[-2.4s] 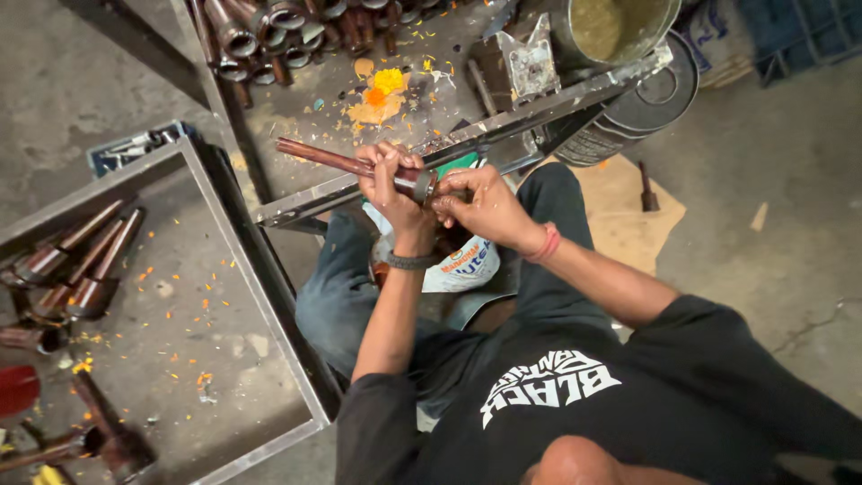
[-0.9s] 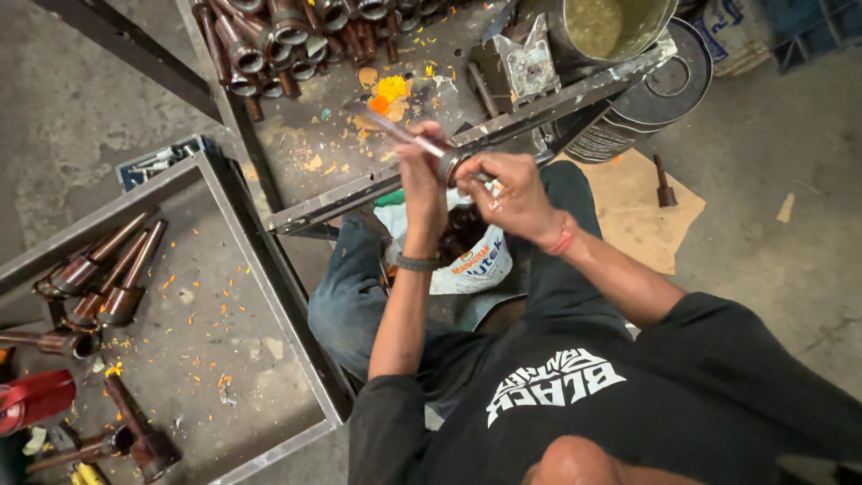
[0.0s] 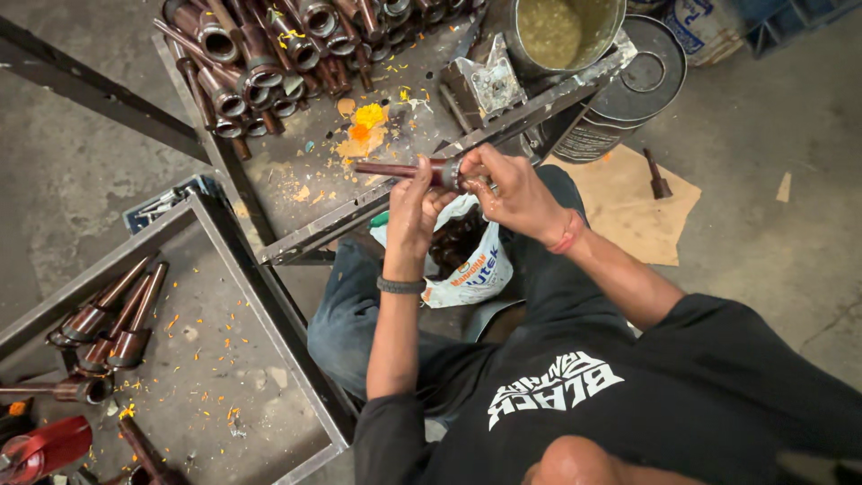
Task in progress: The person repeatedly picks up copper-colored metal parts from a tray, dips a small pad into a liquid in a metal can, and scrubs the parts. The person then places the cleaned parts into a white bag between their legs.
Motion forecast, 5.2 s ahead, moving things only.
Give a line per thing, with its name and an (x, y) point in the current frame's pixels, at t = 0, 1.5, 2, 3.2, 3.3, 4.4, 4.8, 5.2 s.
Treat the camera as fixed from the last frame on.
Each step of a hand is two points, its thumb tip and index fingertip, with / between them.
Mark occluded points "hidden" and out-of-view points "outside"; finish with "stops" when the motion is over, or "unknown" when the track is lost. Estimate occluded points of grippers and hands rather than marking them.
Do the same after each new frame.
copper-colored metal part: (411, 171) (396, 168) (397, 180) (404, 187) (402, 188) (395, 186) (393, 177) (376, 180)
small scrubbing pad: (467, 181) (472, 181) (481, 195) (461, 179) (454, 181) (454, 182) (465, 207) (463, 197)
left hand: (426, 166)/(441, 168) (443, 189)/(421, 154) (451, 205)/(427, 172) (430, 165)/(434, 169) (429, 165)/(433, 170) (426, 163)/(424, 173) (429, 165)/(415, 163) (417, 168)/(411, 171)
right hand: (476, 183)/(471, 170) (475, 188)/(473, 192) (486, 191)/(479, 190) (474, 191)/(464, 182) (469, 193)/(456, 184) (471, 194)/(449, 185) (473, 206)/(461, 204) (466, 200)/(459, 189)

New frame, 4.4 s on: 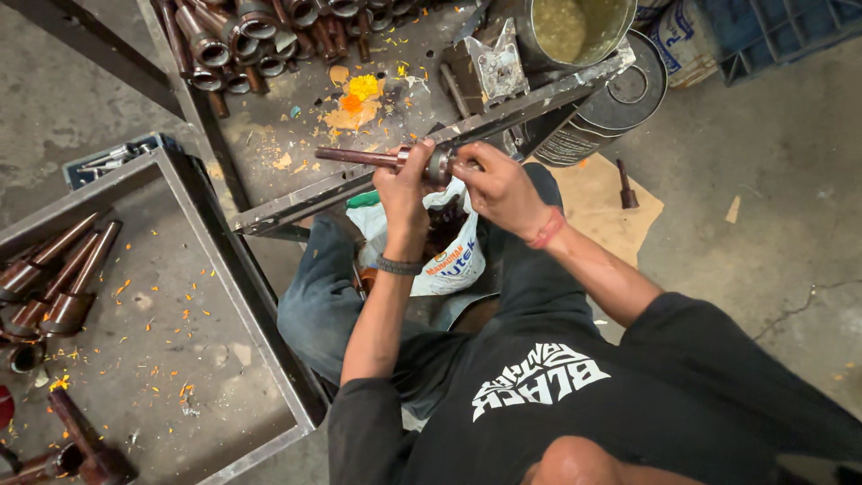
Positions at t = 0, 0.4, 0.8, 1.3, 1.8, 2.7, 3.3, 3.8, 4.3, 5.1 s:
copper-colored metal part: (389, 162) (388, 152) (369, 153) (370, 155) (380, 160) (396, 148) (383, 164) (393, 152) (402, 149) (386, 153)
small scrubbing pad: (454, 163) (459, 191) (464, 178) (434, 182) (450, 171) (446, 191) (446, 185) (460, 177) (463, 167) (449, 187)
left hand: (425, 142)/(421, 152) (427, 144)/(412, 140) (414, 146)/(407, 148) (415, 153)/(411, 158) (427, 163)/(421, 166) (431, 153)/(411, 132) (429, 184)/(417, 171) (419, 183)/(417, 155) (417, 151)/(427, 150) (428, 164)/(415, 157)
right hand: (469, 178)/(449, 165) (468, 191)/(456, 188) (466, 183)/(461, 170) (439, 181)/(434, 173) (453, 176)/(450, 169) (446, 191)/(445, 180) (450, 186)/(447, 179) (456, 177)/(455, 171) (461, 169)/(458, 162) (448, 184)/(446, 182)

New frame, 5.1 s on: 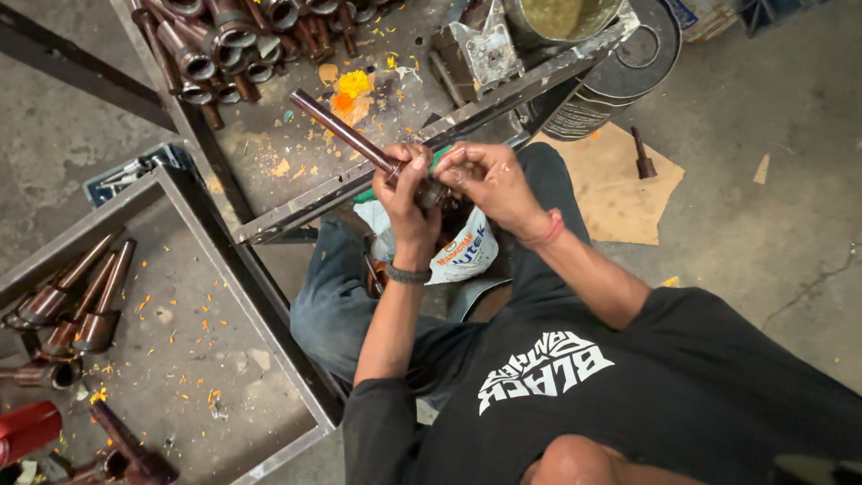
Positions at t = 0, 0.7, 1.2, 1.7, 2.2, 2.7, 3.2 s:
copper-colored metal part: (373, 154) (380, 159) (390, 161) (388, 168) (377, 170) (489, 184) (458, 199)
small scrubbing pad: (442, 182) (439, 187) (423, 204) (445, 195) (453, 198) (546, 202) (570, 207)
left hand: (418, 161)/(404, 154) (412, 177)/(399, 161) (390, 181)/(407, 156) (382, 168)/(397, 154) (411, 168)/(400, 156) (500, 187)/(490, 186) (473, 204)/(469, 205)
right hand: (441, 179)/(439, 177) (440, 184)/(434, 182) (425, 202)/(422, 192) (446, 198)/(443, 191) (448, 206)/(446, 200) (550, 202)/(546, 201) (577, 209)/(570, 206)

